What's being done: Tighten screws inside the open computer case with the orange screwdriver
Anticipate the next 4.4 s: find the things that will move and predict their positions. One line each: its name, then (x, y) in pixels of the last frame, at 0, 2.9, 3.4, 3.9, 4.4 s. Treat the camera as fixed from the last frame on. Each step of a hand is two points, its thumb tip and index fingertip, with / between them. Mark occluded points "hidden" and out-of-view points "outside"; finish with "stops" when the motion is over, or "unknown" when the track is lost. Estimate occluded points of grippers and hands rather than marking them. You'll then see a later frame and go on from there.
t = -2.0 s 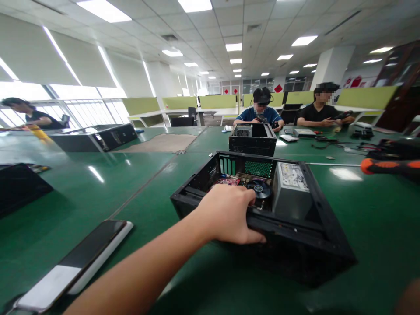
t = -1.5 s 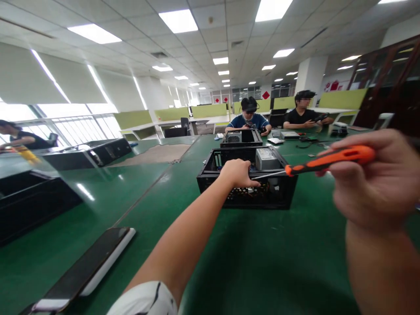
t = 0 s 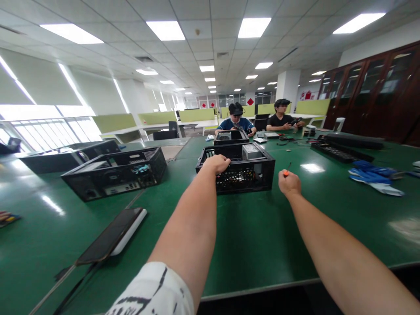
orange and black screwdriver: (286, 172) hidden hidden (240, 165) (240, 169)
open black computer case with red graphics card: (236, 170) hidden hidden (229, 190) (229, 194)

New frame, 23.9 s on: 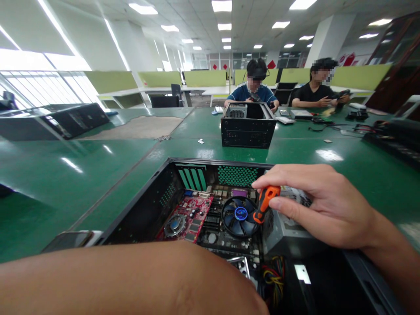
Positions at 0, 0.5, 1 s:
right hand: (271, 201)/(255, 197) (272, 200)/(255, 194) (259, 211)/(252, 201)

